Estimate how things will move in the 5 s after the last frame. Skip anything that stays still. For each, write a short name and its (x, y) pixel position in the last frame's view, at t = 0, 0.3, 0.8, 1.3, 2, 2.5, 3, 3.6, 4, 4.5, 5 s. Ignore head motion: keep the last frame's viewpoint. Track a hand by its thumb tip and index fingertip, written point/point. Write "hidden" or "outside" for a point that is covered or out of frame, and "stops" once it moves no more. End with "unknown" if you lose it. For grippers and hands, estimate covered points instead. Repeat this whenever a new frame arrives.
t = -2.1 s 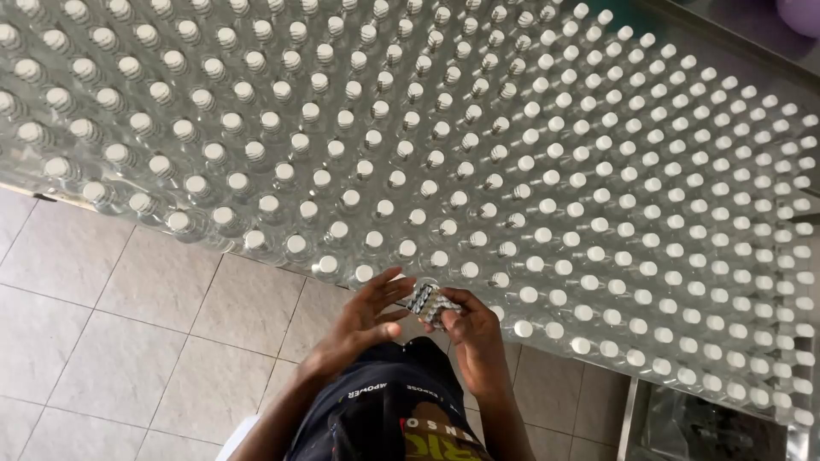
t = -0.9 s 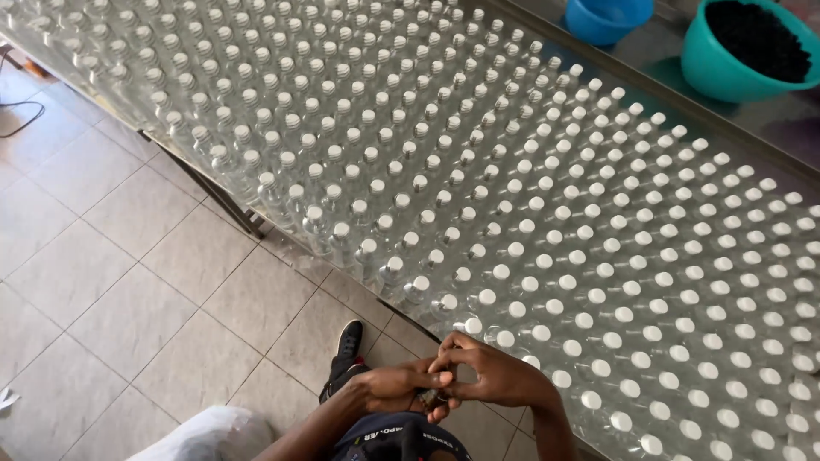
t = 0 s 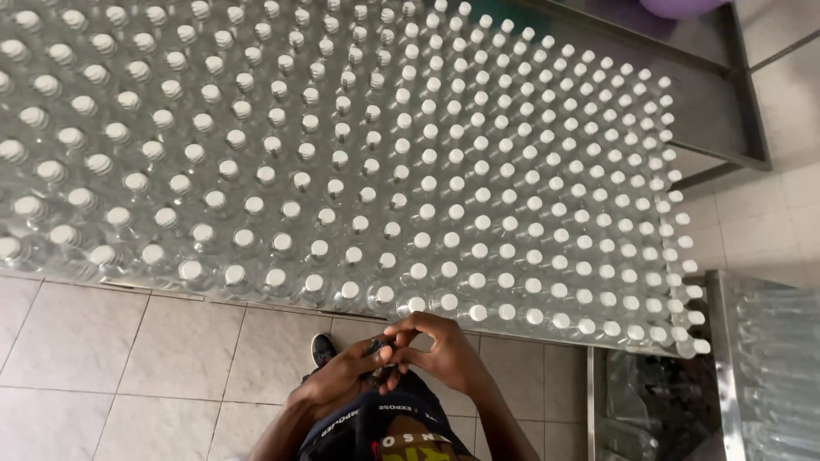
bundle of printed cap seals: (381, 365) (367, 355) (354, 320) (382, 301) (368, 308) (334, 336) (330, 340) (339, 345) (346, 362) (346, 371) (363, 361)
clear printed cap seal: hidden hidden (401, 163) (407, 132) (405, 140) (403, 139) (403, 139) hidden hidden hidden hidden
left hand: (391, 349)/(405, 358) (379, 335)/(402, 339) (348, 301)/(368, 286) (374, 282)/(386, 268) (362, 289)/(372, 274) (326, 316)/(344, 296) (326, 320)/(345, 299) (331, 324)/(353, 304) (346, 333)/(367, 313) (353, 354)/(365, 333) (379, 346)/(394, 324)
right hand: (388, 357)/(387, 334) (385, 334)/(383, 320) (416, 164)/(412, 158) (408, 137)/(404, 127) (403, 149)/(394, 139) (437, 241)/(424, 212) (417, 329)/(422, 288) (417, 309)/(411, 296) (367, 324)/(365, 313) (356, 370)/(343, 344) (372, 345)/(374, 336)

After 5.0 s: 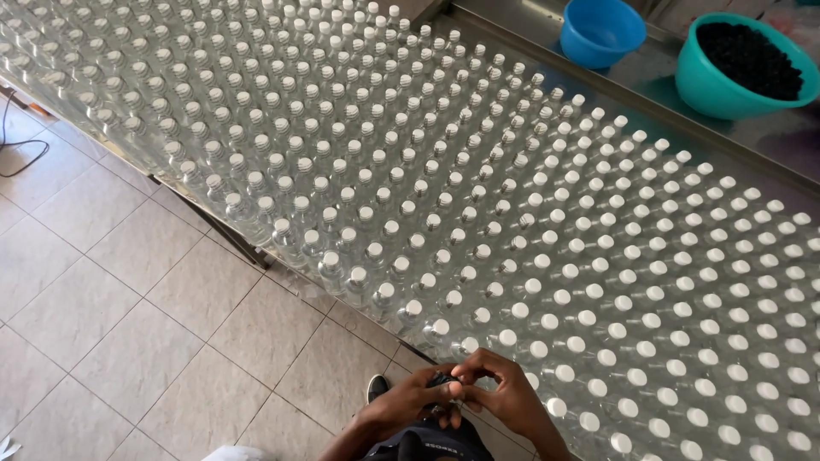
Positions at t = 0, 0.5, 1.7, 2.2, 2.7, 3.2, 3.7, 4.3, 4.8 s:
bundle of printed cap seals: (441, 396) (464, 366) (455, 354) (461, 346) (502, 318) (505, 319) (466, 335) (453, 336) (469, 320)
clear printed cap seal: hidden (504, 323) (548, 193) (548, 192) (548, 192) hidden hidden hidden hidden
left hand: (463, 386)/(478, 375) (476, 345)/(492, 340) (457, 330)/(470, 325) (466, 321)/(475, 317) (507, 294)/(521, 297) (512, 299)/(523, 301) (466, 312)/(480, 309) (450, 312)/(464, 308) (467, 298)/(480, 292)
right hand: (452, 385)/(456, 378) (499, 334)/(499, 325) (542, 205)/(540, 188) (551, 210)/(544, 182) (510, 310)/(503, 292) (517, 297)/(514, 289) (550, 160)/(545, 154) (545, 182)/(549, 179) (532, 209)/(535, 203)

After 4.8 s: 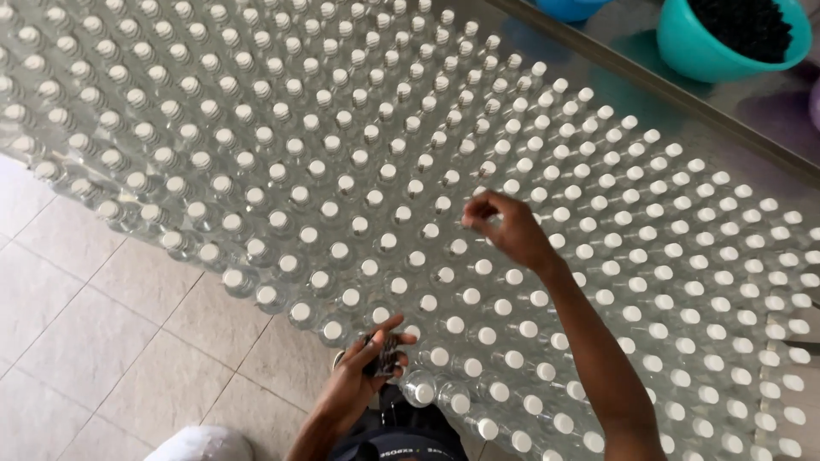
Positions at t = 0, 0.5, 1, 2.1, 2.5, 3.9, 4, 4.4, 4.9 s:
bundle of printed cap seals: (383, 356) (422, 360) (392, 363) (380, 364) (384, 360) (434, 328) (440, 334) (428, 344) (387, 359)
clear printed cap seal: hidden hidden hidden hidden hidden hidden hidden (461, 274) (521, 114)
left hand: (379, 334)/(402, 318) (429, 337)/(449, 329) (392, 340)/(411, 329) (376, 342)/(395, 330) (384, 340)/(406, 327) (443, 311)/(463, 302) (450, 319)/(469, 312) (436, 325)/(451, 313) (377, 334)/(404, 331)
right hand: (463, 222)/(467, 215) (432, 339)/(434, 321) (509, 142)/(508, 133) (498, 156)/(501, 139) (498, 158)/(500, 143) (442, 324)/(433, 298) (451, 328)/(445, 308) (469, 284)/(462, 265) (523, 109)/(518, 103)

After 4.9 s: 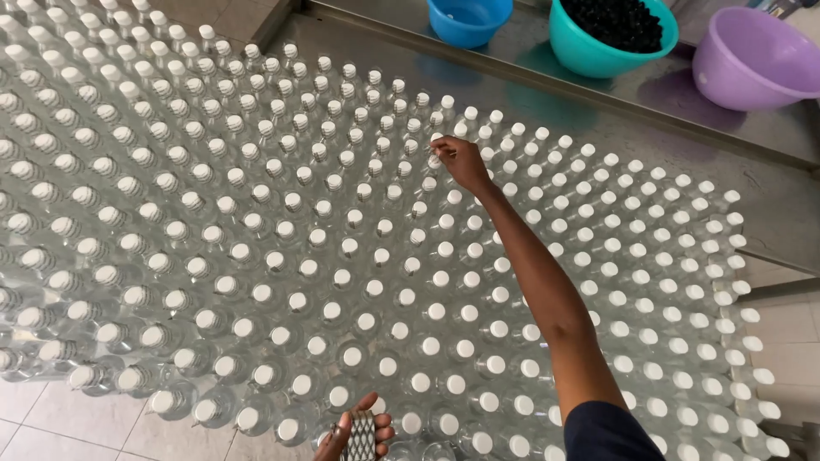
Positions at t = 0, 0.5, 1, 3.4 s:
bundle of printed cap seals: (360, 437) (360, 429) (359, 425) (356, 418)
right hand: (435, 149)/(430, 145) (434, 168)/(433, 146) (435, 170)/(431, 155) (435, 147)/(431, 122)

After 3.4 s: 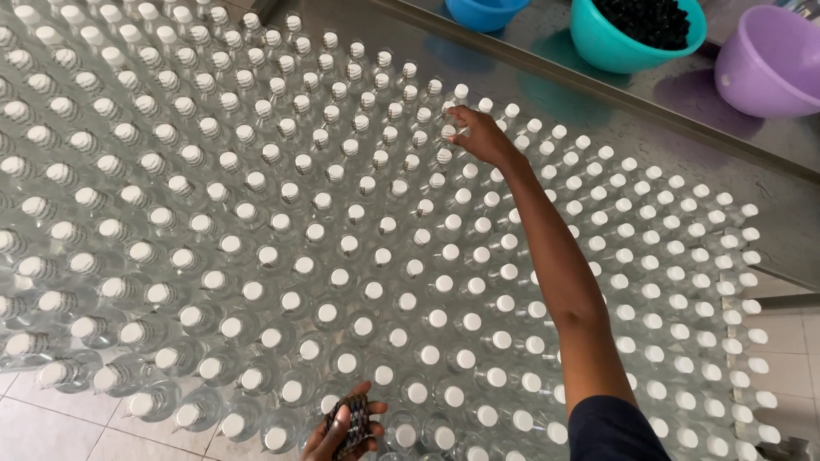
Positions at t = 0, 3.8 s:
bundle of printed cap seals: (351, 424) (388, 421)
left hand: (344, 408)/(365, 388) (384, 411)/(407, 389)
right hand: (449, 140)/(446, 112) (429, 359)/(417, 336)

